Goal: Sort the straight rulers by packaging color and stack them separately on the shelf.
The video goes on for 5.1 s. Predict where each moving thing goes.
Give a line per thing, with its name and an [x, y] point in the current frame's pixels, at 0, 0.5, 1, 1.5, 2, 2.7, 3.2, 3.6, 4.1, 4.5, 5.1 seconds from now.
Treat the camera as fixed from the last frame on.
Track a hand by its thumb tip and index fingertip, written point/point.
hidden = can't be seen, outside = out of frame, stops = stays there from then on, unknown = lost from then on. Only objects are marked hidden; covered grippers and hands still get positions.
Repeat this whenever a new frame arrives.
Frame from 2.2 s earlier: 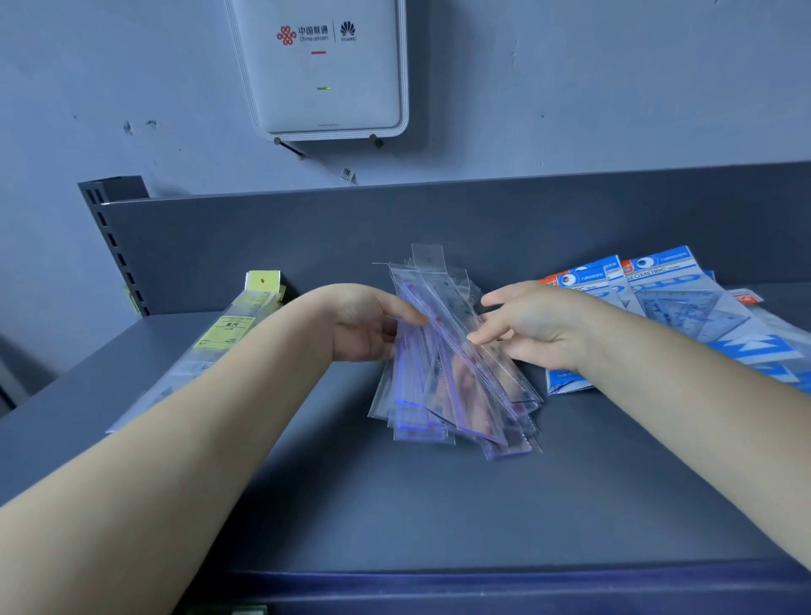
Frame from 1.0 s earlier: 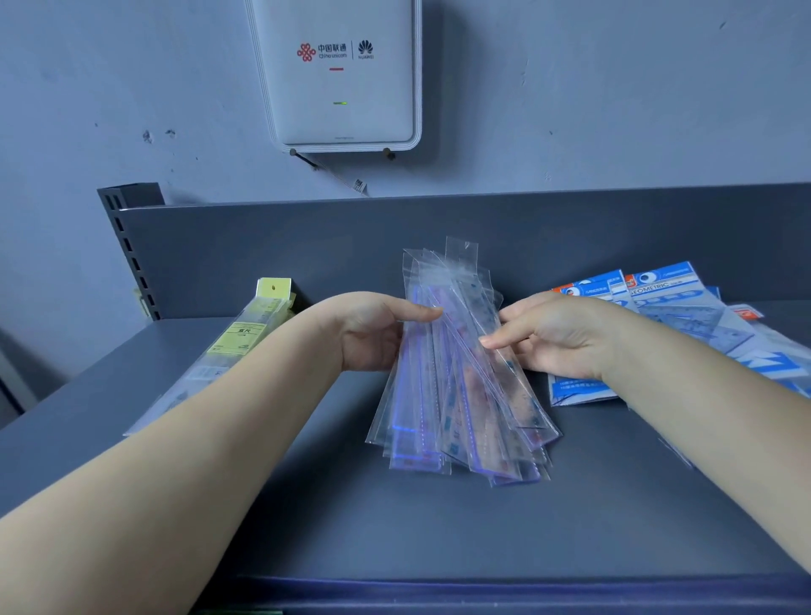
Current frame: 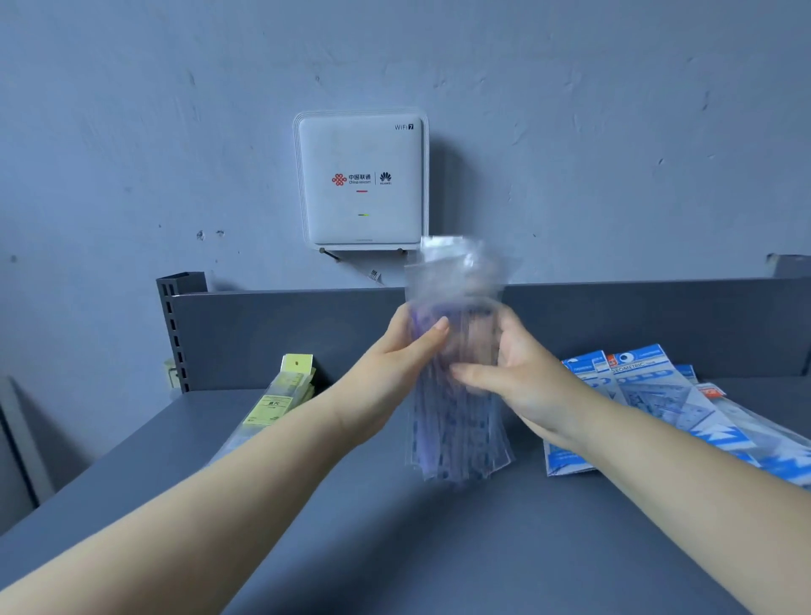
bundle of clear purple rulers: [456, 361] [460, 364] [456, 364] [457, 358] [432, 390] [431, 462] [441, 464] [436, 467] [404, 468] [405, 459] [413, 457]
left hand: [450, 322]/[457, 303] [450, 311]/[449, 303] [495, 304]/[456, 291] [480, 347]/[460, 315] [388, 373]/[390, 349] [409, 490]/[397, 418] [422, 497]/[412, 419] [417, 488]/[422, 414] [380, 501]/[364, 440] [386, 474]/[382, 407] [389, 489]/[376, 427]
right hand: [445, 371]/[450, 309] [443, 407]/[453, 336] [415, 408]/[437, 337] [428, 444]/[432, 365] [446, 444]/[428, 368] [464, 490]/[431, 431] [466, 475]/[441, 385] [466, 482]/[439, 401] [439, 492]/[423, 437] [438, 484]/[418, 430] [462, 482]/[428, 403]

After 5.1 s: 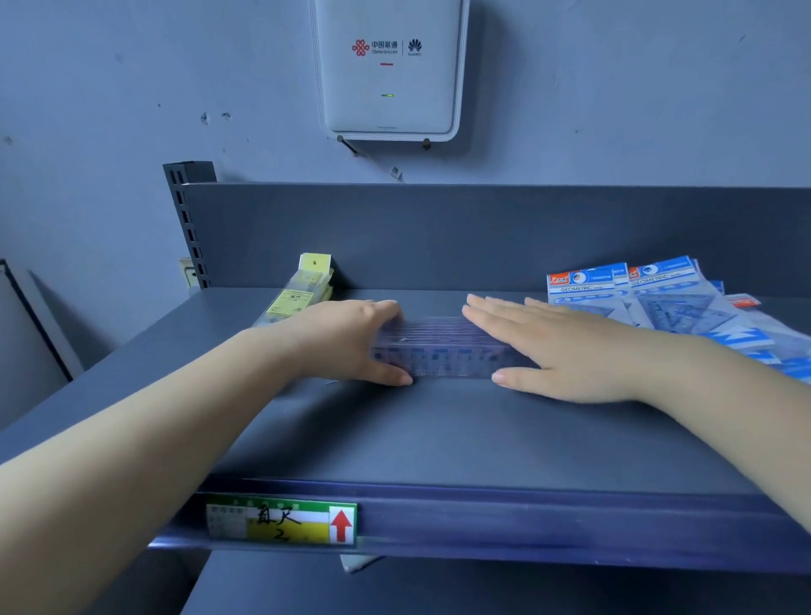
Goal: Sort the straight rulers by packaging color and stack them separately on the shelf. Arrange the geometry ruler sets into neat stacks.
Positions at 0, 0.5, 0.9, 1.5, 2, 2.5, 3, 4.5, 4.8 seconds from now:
bundle of clear purple rulers: [437, 349] [424, 338] [469, 220] [472, 254] [473, 260] [445, 324] [445, 322] [466, 320] [466, 320]
thick bunch of blue geometry set packs: [665, 308] [665, 308] [665, 308] [665, 308] [665, 308] [665, 308] [665, 308] [711, 318] [718, 314]
left hand: [412, 376]/[399, 322] [416, 362]/[398, 315] [422, 168]/[383, 158] [463, 251]/[466, 235] [461, 294]/[464, 261] [435, 303]/[421, 340] [456, 294]/[463, 291] [629, 322]/[603, 331] [663, 327]/[649, 323]
right hand: [486, 371]/[455, 297] [428, 366]/[421, 314] [450, 250]/[442, 219] [443, 282]/[451, 242] [459, 301]/[452, 241] [437, 300]/[432, 331] [435, 297]/[421, 301] [739, 334]/[711, 312] [762, 309]/[731, 314]

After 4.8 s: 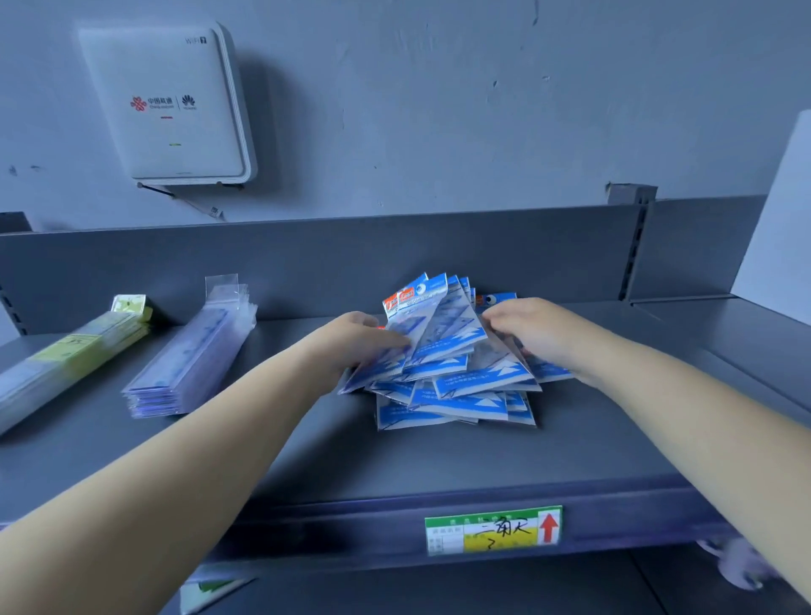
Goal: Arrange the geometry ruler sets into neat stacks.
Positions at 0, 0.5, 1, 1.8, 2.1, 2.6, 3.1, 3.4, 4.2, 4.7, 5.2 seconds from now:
thick bunch of blue geometry set packs: [428, 330] [427, 327] [434, 332] [458, 328] [464, 298] [469, 281] [471, 313] [472, 318] [475, 331] [469, 325] [564, 264]
left hand: [409, 343]/[392, 342] [443, 347]/[415, 345] [402, 344]/[403, 337] [472, 345]/[459, 328] [476, 328]/[458, 285] [469, 302]/[448, 247] [469, 325]/[440, 271] [467, 322]/[451, 280] [469, 329]/[435, 257] [456, 382]/[441, 308] [541, 286]/[537, 288]
right hand: [485, 321]/[474, 327] [452, 342]/[467, 341] [465, 332]/[480, 327] [449, 322]/[457, 315] [462, 304]/[489, 294] [464, 324]/[485, 246] [462, 356]/[464, 273] [459, 364]/[456, 290] [457, 377]/[460, 284] [458, 400]/[455, 306] [555, 305]/[548, 271]

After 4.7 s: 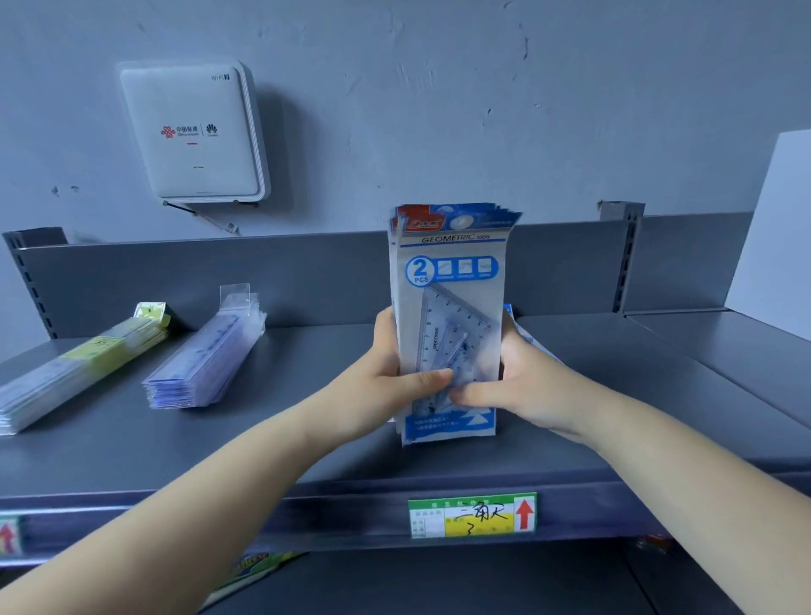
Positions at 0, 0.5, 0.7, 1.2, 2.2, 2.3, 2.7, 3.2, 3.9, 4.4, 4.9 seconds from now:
thick bunch of blue geometry set packs: [450, 323] [539, 271] [593, 277] [628, 324] [624, 333] stops
smaller bunch of blue geometry set packs: [522, 332] [522, 332] [522, 332] [522, 332] [446, 365] [446, 366] [447, 383] [447, 386] [454, 385] [437, 295] [444, 309]
left hand: [442, 378]/[430, 312] [523, 292]/[522, 295] [581, 284]/[567, 300] [587, 327]/[581, 330] [388, 331]/[397, 331] [388, 335]/[397, 332] [434, 357]/[439, 341] [395, 339]/[399, 343] [431, 373]/[437, 364] [421, 277]/[426, 263] [428, 333]/[425, 308]
right hand: [443, 395]/[443, 310] [537, 310]/[532, 280] [593, 302]/[578, 289] [618, 331]/[638, 335] [467, 352]/[475, 351] [464, 348]/[468, 348] [447, 366]/[462, 334] [469, 351]/[474, 346] [478, 392]/[462, 374] [446, 312]/[449, 280] [444, 337]/[454, 304]

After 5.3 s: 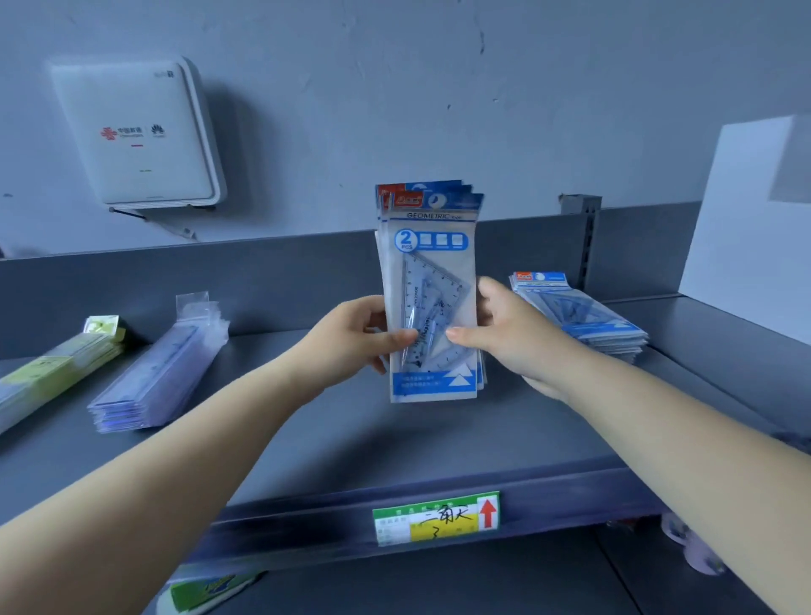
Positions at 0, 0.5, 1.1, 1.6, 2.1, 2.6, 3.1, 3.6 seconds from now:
thick bunch of blue geometry set packs: [580, 317] [580, 317] [590, 348] [510, 360] [417, 377] [410, 380] stops
smaller bunch of blue geometry set packs: [431, 294] [581, 261] [574, 304] [495, 307] [406, 319] [403, 322] stops
left hand: [414, 334]/[422, 324] [549, 260]/[557, 279] [548, 303]/[550, 312] [469, 302]/[486, 314] [376, 311]/[398, 333] [383, 310]/[401, 310] [358, 342]/[362, 338] [362, 343]/[361, 328]
right hand: [442, 332]/[443, 300] [595, 274]/[596, 276] [586, 295]/[575, 309] [510, 311]/[491, 317] [424, 332]/[403, 336] [418, 311]/[399, 314] [451, 342]/[436, 349] [440, 349]/[446, 316]

